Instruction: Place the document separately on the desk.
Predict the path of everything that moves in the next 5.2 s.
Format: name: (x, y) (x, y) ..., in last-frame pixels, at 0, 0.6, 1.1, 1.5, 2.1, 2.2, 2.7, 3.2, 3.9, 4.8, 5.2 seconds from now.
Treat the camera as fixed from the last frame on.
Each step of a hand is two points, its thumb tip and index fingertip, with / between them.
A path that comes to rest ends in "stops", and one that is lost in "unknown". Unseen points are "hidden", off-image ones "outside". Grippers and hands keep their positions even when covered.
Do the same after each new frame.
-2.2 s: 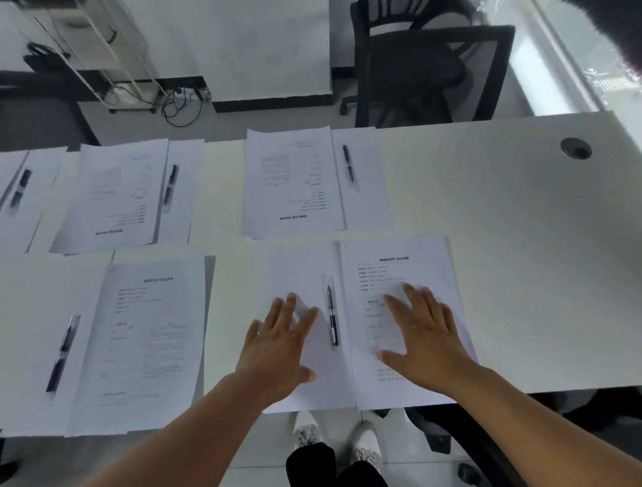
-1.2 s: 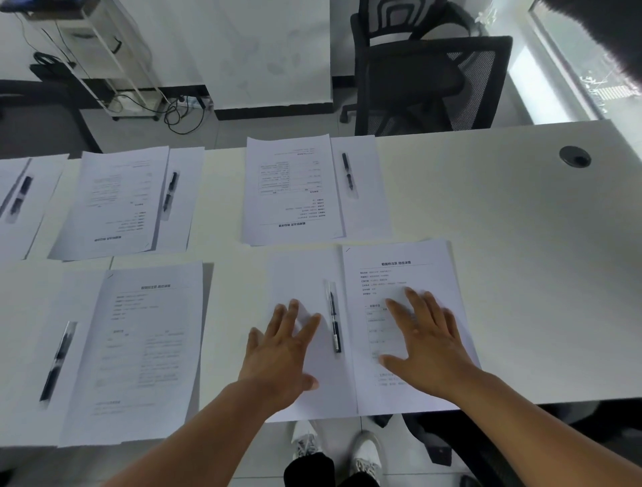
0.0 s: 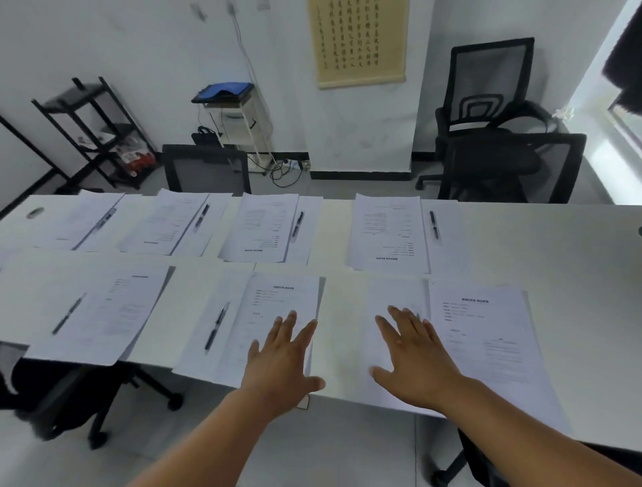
left hand: (325, 375)/(312, 312) (210, 403)/(214, 341) (202, 374)/(210, 327) (202, 363)/(217, 314) (201, 366)/(221, 326) (201, 366)/(221, 326) (204, 363)/(221, 329) (204, 362)/(222, 328) (166, 344)/(177, 304) (54, 348)/(70, 309) (50, 350)/(66, 311)
right hand: (369, 361)/(378, 309) (254, 394)/(280, 348) (248, 369)/(276, 333) (244, 363)/(275, 329) (244, 364)/(275, 329) (244, 364)/(277, 329) (247, 368)/(279, 332) (249, 366)/(279, 330) (210, 345)/(246, 312) (78, 353)/(131, 323) (68, 353)/(123, 322)

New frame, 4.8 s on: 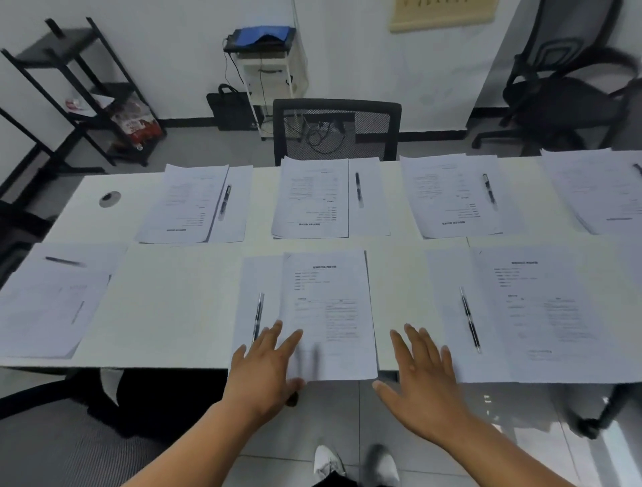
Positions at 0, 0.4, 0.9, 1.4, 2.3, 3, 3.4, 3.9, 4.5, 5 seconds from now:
left hand: (306, 372)/(298, 320) (302, 374)/(292, 322) (259, 363)/(259, 313) (247, 360)/(257, 316) (248, 349)/(263, 310) (255, 341)/(268, 303) (251, 348)/(265, 308) (251, 332)/(249, 284) (124, 375)/(109, 317) outside
right hand: (377, 376)/(396, 327) (359, 377)/(374, 326) (323, 373)/(348, 331) (309, 369)/(336, 332) (327, 360)/(349, 327) (325, 359)/(349, 327) (319, 358)/(346, 324) (301, 350)/(329, 307) (193, 352)/(221, 288) outside

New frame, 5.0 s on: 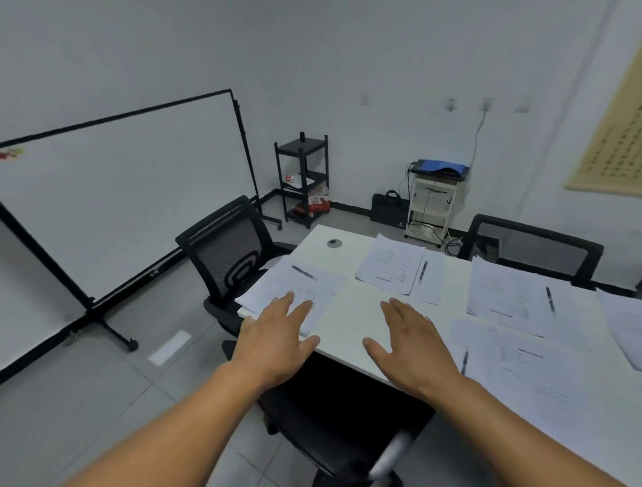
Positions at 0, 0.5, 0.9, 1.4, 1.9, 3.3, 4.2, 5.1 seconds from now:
left hand: (319, 331)/(308, 292) (157, 308)/(151, 272) (106, 270)/(96, 244) (89, 231)/(81, 213) (86, 200)/(89, 185) (194, 136)/(207, 126) (237, 183)/(259, 181) (281, 245)/(296, 255)
right hand: (369, 333)/(386, 297) (179, 300)/(204, 263) (122, 260)/(143, 231) (102, 225)/(121, 203) (94, 196)/(117, 180) (195, 136)/(211, 136) (234, 190)/(247, 201) (268, 258)/(275, 276)

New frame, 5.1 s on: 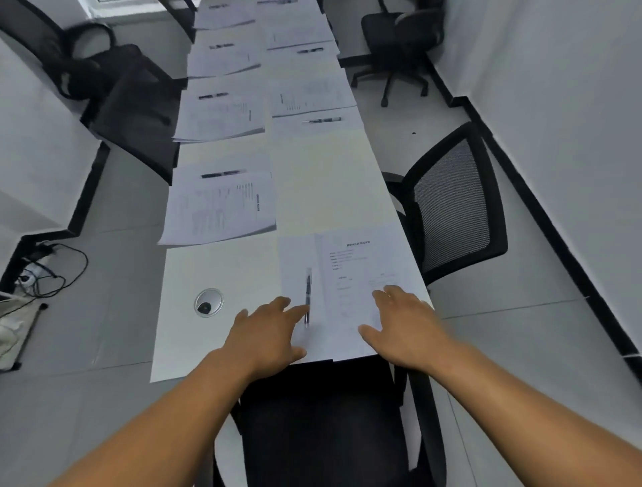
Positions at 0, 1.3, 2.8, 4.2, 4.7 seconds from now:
left hand: (304, 347)/(307, 301) (303, 340)/(315, 293) (304, 346)/(298, 288) outside outside
right hand: (363, 323)/(377, 291) (374, 325)/(388, 286) (353, 343)/(367, 294) outside outside

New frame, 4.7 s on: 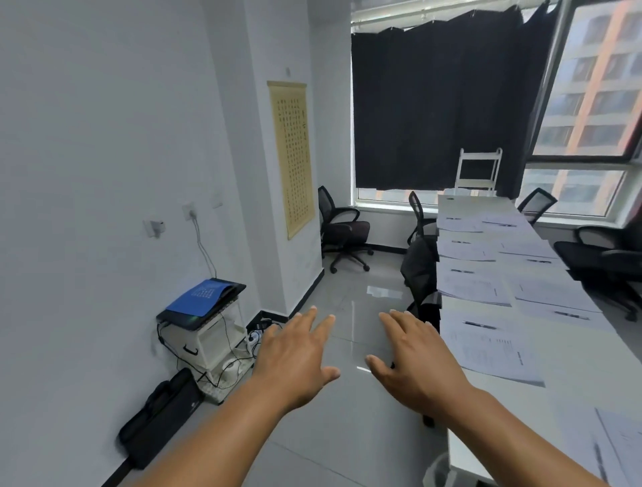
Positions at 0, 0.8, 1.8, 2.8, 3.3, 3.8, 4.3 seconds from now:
left hand: (342, 362)/(333, 305) (384, 242)/(383, 213) (435, 236)/(452, 219) (467, 296)/(496, 299) (454, 309)/(482, 317) (452, 318)/(485, 323) (454, 320)/(486, 326)
right hand: (368, 351)/(382, 312) (399, 242)/(409, 237) (440, 234)/(462, 231) (485, 313)/(509, 326) (464, 324)/(479, 338) (455, 337)/(484, 348) (460, 341)/(491, 350)

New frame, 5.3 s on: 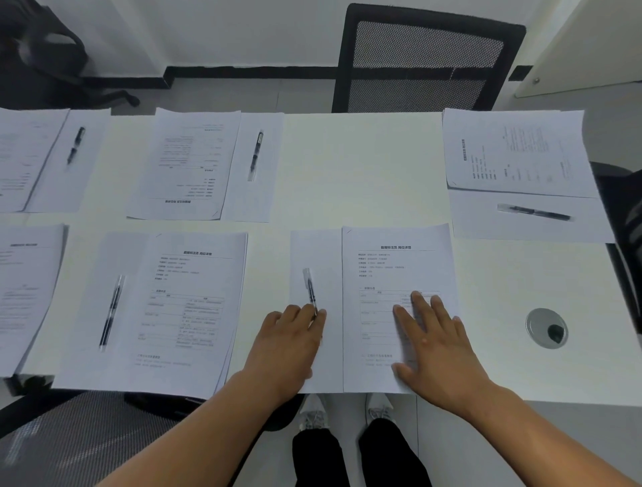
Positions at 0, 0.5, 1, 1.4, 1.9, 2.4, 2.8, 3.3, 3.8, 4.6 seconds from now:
left hand: (310, 359)/(323, 300) (312, 355)/(326, 297) (311, 355)/(324, 296) (299, 352)/(310, 287) (284, 362)/(289, 284) (213, 466)/(212, 366) outside/(100, 410) (47, 437)/(52, 350) (63, 384)/(85, 318) (81, 362)/(111, 307)
right hand: (394, 358)/(399, 299) (395, 362)/(400, 303) (395, 360)/(399, 301) (370, 363)/(380, 303) (321, 365)/(343, 296) (272, 460)/(299, 366) outside/(221, 411) (115, 431)/(147, 350) (124, 387)/(157, 327) (155, 367)/(175, 312)

